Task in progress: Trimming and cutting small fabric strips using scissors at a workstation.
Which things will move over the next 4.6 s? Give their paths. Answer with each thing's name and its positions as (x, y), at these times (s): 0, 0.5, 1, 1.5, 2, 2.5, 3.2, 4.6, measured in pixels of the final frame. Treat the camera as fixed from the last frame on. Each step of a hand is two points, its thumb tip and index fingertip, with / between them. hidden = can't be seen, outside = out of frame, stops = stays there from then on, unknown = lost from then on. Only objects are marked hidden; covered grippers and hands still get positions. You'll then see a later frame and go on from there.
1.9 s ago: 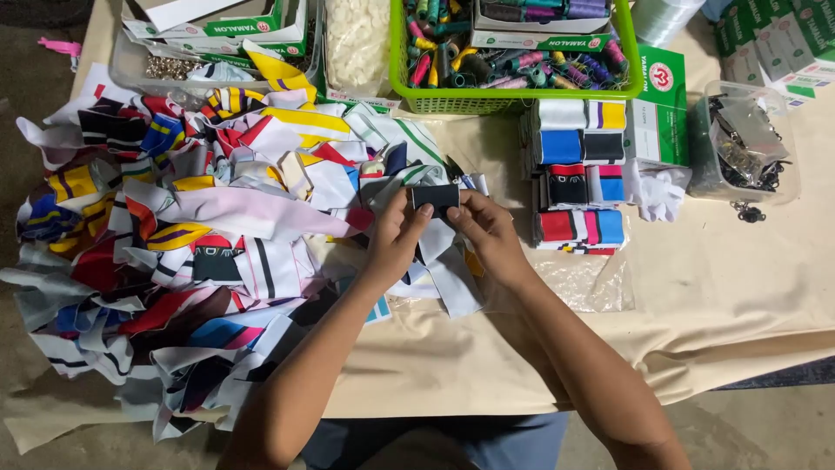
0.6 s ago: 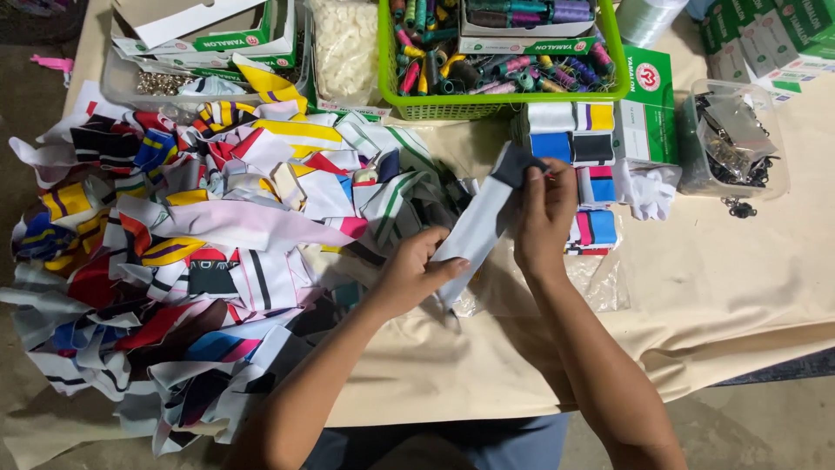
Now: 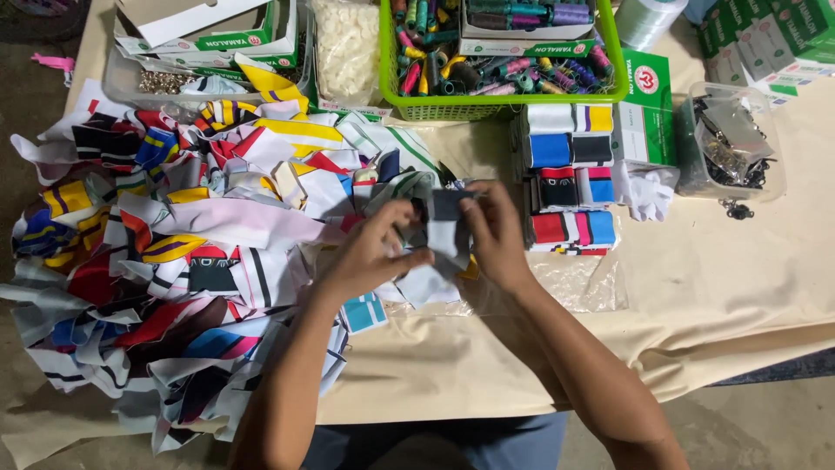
black and white fabric strip: (446, 225) (427, 211) (432, 206) (434, 224) (429, 225) (383, 229) (431, 213) (433, 220)
left hand: (440, 258)/(420, 216) (431, 219)/(422, 204) (425, 213)/(425, 199) (424, 210)/(427, 203) (426, 218)/(433, 208) (328, 170)/(323, 162) (425, 210)/(427, 202) (426, 211)/(431, 210)
right hand: (469, 201)/(467, 189) (443, 212)/(441, 199) (443, 216)/(437, 204) (447, 218)/(442, 206) (443, 219)/(435, 185) (405, 287)/(424, 310) (438, 219)/(434, 211) (442, 219)/(444, 199)

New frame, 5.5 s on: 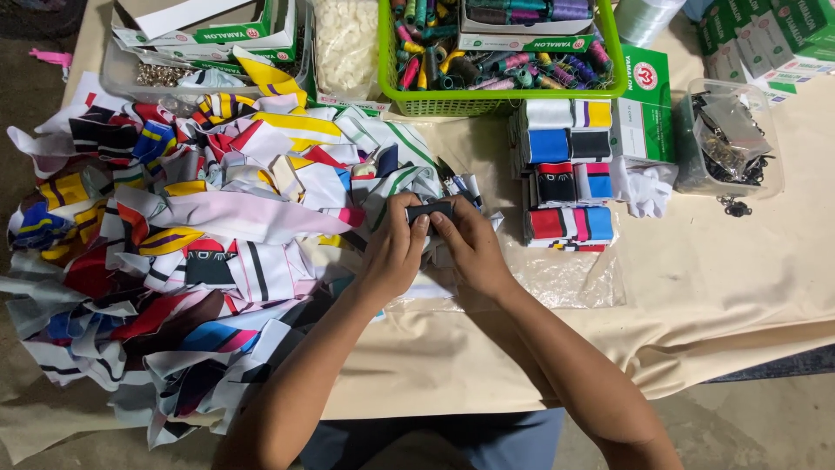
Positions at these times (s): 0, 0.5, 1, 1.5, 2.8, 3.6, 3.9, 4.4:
left hand: (420, 213)/(422, 205) (422, 209)/(425, 208) (422, 206)/(423, 200) (418, 214)/(422, 203) (402, 203)/(403, 192) (428, 214)/(426, 189) (431, 214)/(428, 197) (409, 204)/(430, 197)
right hand: (436, 214)/(427, 213) (442, 210)/(431, 210) (438, 208)/(432, 212) (454, 207)/(439, 195) (420, 228)/(415, 229) (442, 215)/(436, 205) (444, 211)/(442, 197) (463, 198)/(442, 193)

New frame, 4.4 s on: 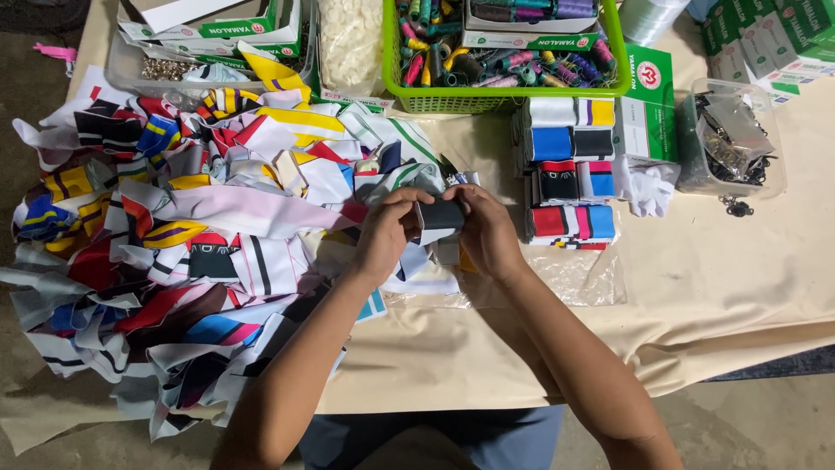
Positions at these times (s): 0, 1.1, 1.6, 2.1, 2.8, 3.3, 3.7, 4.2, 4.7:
black and white fabric strip: (440, 217) (430, 205) (428, 203) (441, 217) (432, 217) (504, 208) (614, 221) (596, 217) (596, 218)
left hand: (409, 199)/(430, 193) (424, 206)/(411, 184) (423, 209)/(422, 196) (426, 215)/(433, 188) (421, 208)/(422, 207) (426, 210)/(426, 209) (441, 222)/(438, 213) stops
right hand: (464, 194)/(443, 189) (433, 218)/(436, 192) (438, 214)/(438, 193) (448, 208)/(446, 190) (439, 207)/(432, 196) (525, 189)/(525, 185) (629, 206)/(627, 212) (616, 206)/(623, 203) (584, 221)/(591, 203)

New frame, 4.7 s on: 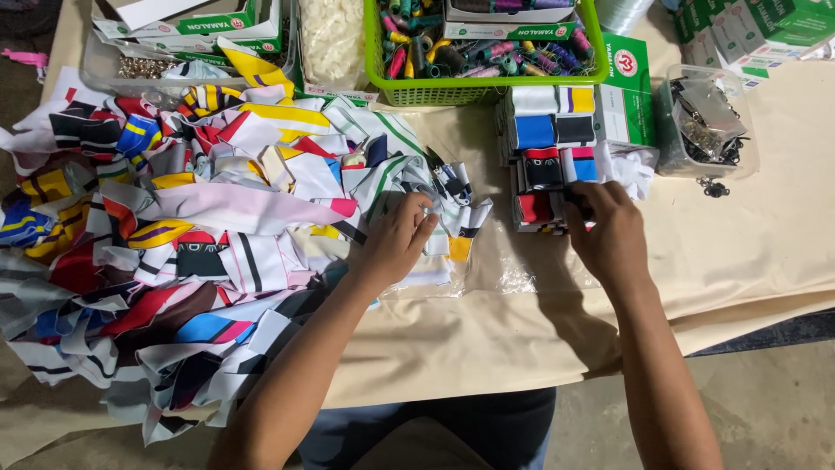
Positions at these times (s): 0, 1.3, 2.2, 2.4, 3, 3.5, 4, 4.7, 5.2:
small black thread snips: (440, 168) (438, 169) (479, 166) (477, 174) (478, 163) (461, 181) (470, 180) (490, 176) (461, 183)
white fabric strip with green stripe: (397, 145) (397, 145) (394, 155) (392, 148) (394, 142) (382, 166) (398, 170) (424, 192) (421, 191)
left hand: (433, 214)/(428, 206) (341, 165)/(347, 166) (386, 189)/(384, 179) (394, 145)/(379, 164) (379, 117)/(382, 120) (366, 150)/(346, 140) (369, 129)/(370, 132) (421, 182)/(426, 186) (426, 174)/(411, 198)
right hand: (567, 207)/(573, 188) (449, 194)/(456, 185) (478, 179)/(480, 187) (474, 167)/(481, 184) (457, 165)/(462, 165) (427, 189)/(431, 195) (450, 179)/(443, 156) (449, 181)/(447, 176) (418, 204)/(419, 206)

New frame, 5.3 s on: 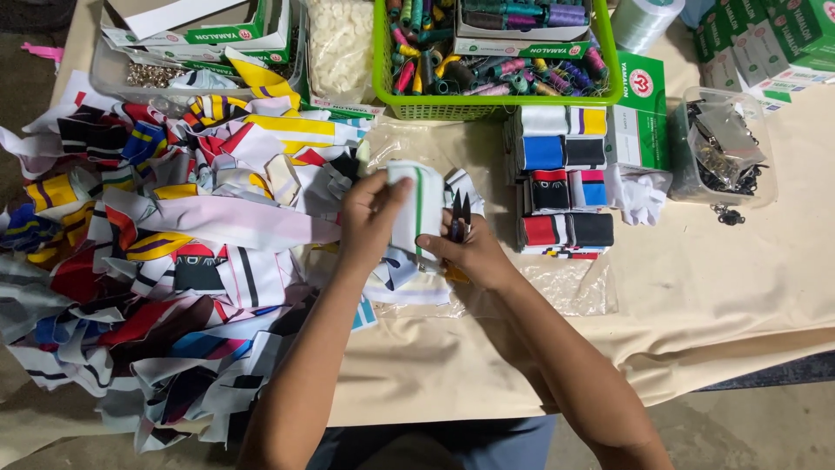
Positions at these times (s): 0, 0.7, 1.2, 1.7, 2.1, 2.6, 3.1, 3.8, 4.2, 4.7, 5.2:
small black thread snips: (459, 218) (462, 227) (494, 203) (471, 89) (472, 197) (486, 207) (494, 223) (494, 235) (491, 219) (488, 201) (508, 202)
white fabric strip with green stripe: (414, 206) (427, 230) (350, 161) (373, 170) (418, 205) (362, 185) (444, 209) (429, 207) (428, 231) (437, 213) (436, 223)
left hand: (409, 183)/(412, 188) (421, 206)/(420, 216) (209, 156)/(229, 140) (335, 156)/(355, 157) (389, 187)/(398, 195) (249, 151)/(238, 149) (436, 208)/(431, 223) (418, 195)/(412, 165) (435, 204)/(418, 233) (428, 197)/(439, 203) (438, 206)/(437, 219)
right hand: (413, 241)/(423, 242) (421, 244)/(434, 221) (476, 202)/(480, 188) (447, 154)/(464, 82) (436, 230)/(440, 159) (476, 202)/(465, 182) (486, 205)/(481, 195) (482, 202)/(474, 200) (448, 230)/(438, 224) (478, 200)/(442, 207) (457, 205)/(455, 204)

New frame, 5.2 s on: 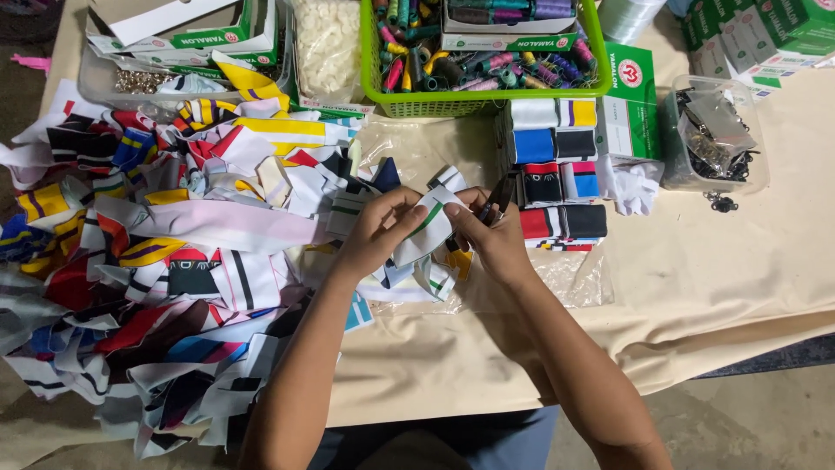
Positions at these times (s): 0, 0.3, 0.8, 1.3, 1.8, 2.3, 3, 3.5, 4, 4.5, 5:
small black thread snips: (497, 201) (495, 202) (486, 200) (434, 206) (432, 214) stops
white fabric strip with green stripe: (425, 225) (423, 227) (417, 222) (395, 208) (400, 220) (402, 220) (404, 220) (406, 222) stops
left hand: (426, 208)/(427, 220) (433, 222)/(429, 224) (432, 223)/(432, 215) (402, 194)/(395, 164) (411, 208)/(416, 182) (417, 217)/(422, 184) (420, 217)/(425, 184) (422, 220)/(427, 187) (421, 221)/(427, 187) (421, 222)/(428, 188) (427, 225)/(435, 193)
right hand: (446, 206)/(444, 205) (447, 208)/(445, 211) (449, 203)/(445, 197) (442, 200)/(433, 241) (438, 206)/(441, 249) stops

